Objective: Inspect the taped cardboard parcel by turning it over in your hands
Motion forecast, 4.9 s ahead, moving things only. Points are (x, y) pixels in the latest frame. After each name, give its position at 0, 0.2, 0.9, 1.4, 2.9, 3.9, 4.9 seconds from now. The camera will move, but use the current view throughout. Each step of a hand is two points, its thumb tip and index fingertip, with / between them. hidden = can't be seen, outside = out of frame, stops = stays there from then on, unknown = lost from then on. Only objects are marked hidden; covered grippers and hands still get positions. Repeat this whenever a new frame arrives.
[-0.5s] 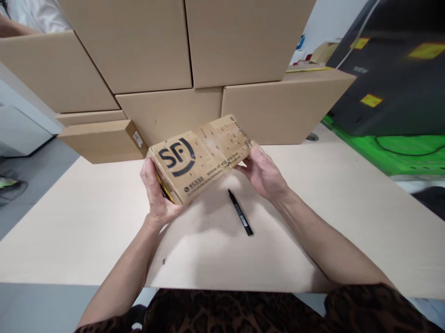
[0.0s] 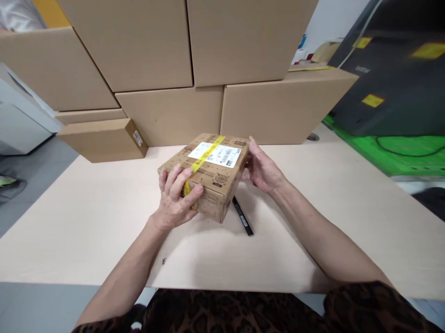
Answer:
cardboard parcel with yellow tape: (207, 173) (212, 178) (217, 155) (210, 146) (195, 166) (198, 147) (218, 174)
left hand: (201, 206)/(193, 188) (207, 213)/(202, 201) (184, 177)/(182, 157) (195, 188)/(180, 159) (165, 166)/(167, 160) (148, 157)/(169, 153) (169, 177)/(173, 154)
right hand: (247, 139)/(236, 146) (238, 148)/(236, 153) (247, 155)/(255, 137) (251, 143)/(242, 129) (242, 162)/(234, 146) (228, 178)/(241, 131) (241, 146)/(231, 152)

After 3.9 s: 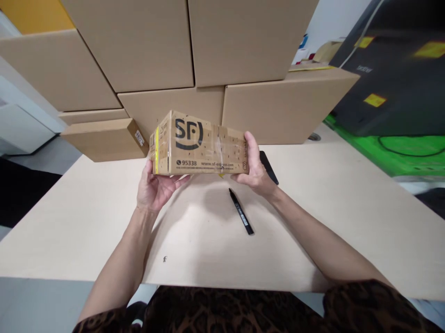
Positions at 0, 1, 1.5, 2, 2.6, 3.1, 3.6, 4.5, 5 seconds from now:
cardboard parcel with yellow tape: (199, 146) (218, 173) (237, 181) (238, 160) (234, 160) (224, 153) (214, 163) (212, 153) (194, 155)
left hand: (149, 156)/(171, 153) (170, 175)/(174, 154) (191, 200)/(200, 169) (183, 188)/(199, 161) (200, 202)/(189, 156) (202, 195)/(176, 155) (194, 187)/(183, 167) (178, 170)/(173, 152) (162, 165)/(161, 162)
right hand: (228, 177)/(242, 130) (241, 145)/(232, 151) unknown

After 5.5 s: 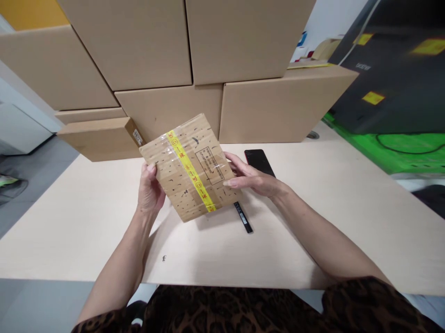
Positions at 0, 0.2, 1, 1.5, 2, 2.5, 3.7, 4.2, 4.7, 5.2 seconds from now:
cardboard parcel with yellow tape: (191, 167) (193, 172) (214, 147) (198, 148) (195, 150) (200, 155) (213, 165) (211, 165) (203, 164) (200, 167)
left hand: (153, 163)/(156, 161) (155, 163)/(159, 163) (196, 178)/(184, 160) (177, 172)/(175, 161) (168, 172)/(166, 156) (171, 171)/(171, 154) (177, 173)/(180, 157) (178, 167)/(184, 168) (171, 166)/(176, 164) (172, 165)/(177, 165)
right hand: (228, 184)/(214, 154) (224, 184)/(213, 154) (224, 166)/(227, 160) (240, 153)/(237, 152) (235, 158)/(229, 150) (240, 167)/(233, 154) (251, 179)/(241, 161) (250, 167)/(237, 169) (246, 174)/(242, 180) (242, 213)/(230, 217)

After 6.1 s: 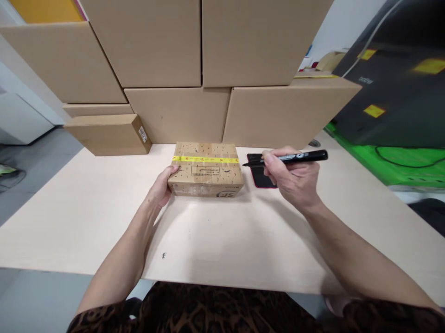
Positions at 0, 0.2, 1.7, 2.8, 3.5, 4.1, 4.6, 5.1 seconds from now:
black marker pen: (286, 159) (265, 158) (254, 218) stops
black smartphone with red edge: (261, 172) (261, 172) (259, 168) (239, 177) (237, 179) (266, 162) (263, 168) (260, 168)
left hand: (179, 165)/(182, 166) (180, 165)/(181, 168) (180, 165)/(170, 152) (238, 200)/(233, 190) (234, 200)/(232, 186) (215, 188)/(214, 169) (184, 170)/(180, 156) (166, 157)/(161, 150)
right hand: (259, 154)/(262, 165) (250, 155)/(256, 168) (252, 176)/(267, 169) (245, 191)/(251, 170) (242, 193)/(247, 169) (267, 167)/(272, 174) (259, 169)/(271, 175) (262, 171)/(266, 170)

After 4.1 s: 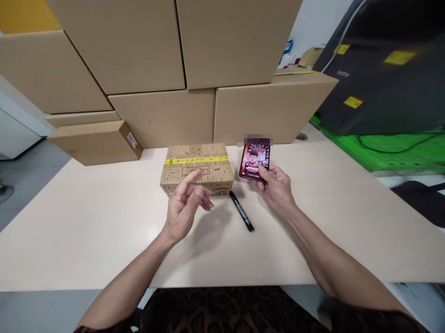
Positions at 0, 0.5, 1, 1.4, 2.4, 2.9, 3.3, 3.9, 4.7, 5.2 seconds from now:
cardboard parcel with yellow tape: (197, 168) (197, 168) (197, 168) (194, 165) (209, 164) (204, 180) (208, 170) (202, 160) (209, 182) (216, 164)
left hand: (205, 190)/(204, 170) (173, 175)/(169, 161) (156, 162)/(151, 156) (167, 163)/(175, 159) unknown
right hand: (256, 165)/(262, 170) (251, 166)/(263, 171) (254, 169)/(258, 167) (231, 181)/(224, 168) (255, 149)/(235, 133) (222, 212)/(242, 159) (241, 165)/(247, 126) (243, 165)/(231, 143) (240, 214)/(235, 136) unknown

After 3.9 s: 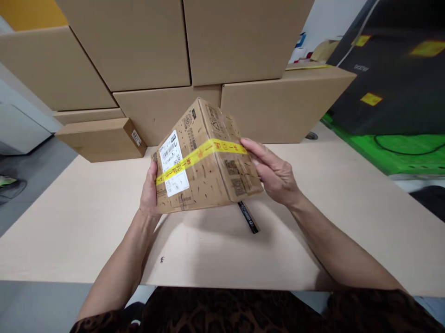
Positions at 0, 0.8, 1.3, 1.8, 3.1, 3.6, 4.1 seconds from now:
cardboard parcel with yellow tape: (205, 159) (212, 182) (220, 163) (218, 159) (219, 159) (208, 174) (207, 156)
left hand: (156, 159)/(174, 156) (150, 160)/(177, 159) (173, 173)/(181, 175) (173, 169)/(184, 163) (178, 187)/(177, 157) (156, 164)/(174, 159) (162, 164)/(176, 154)
right hand: (248, 165)/(236, 141) (244, 216)/(240, 135) unknown

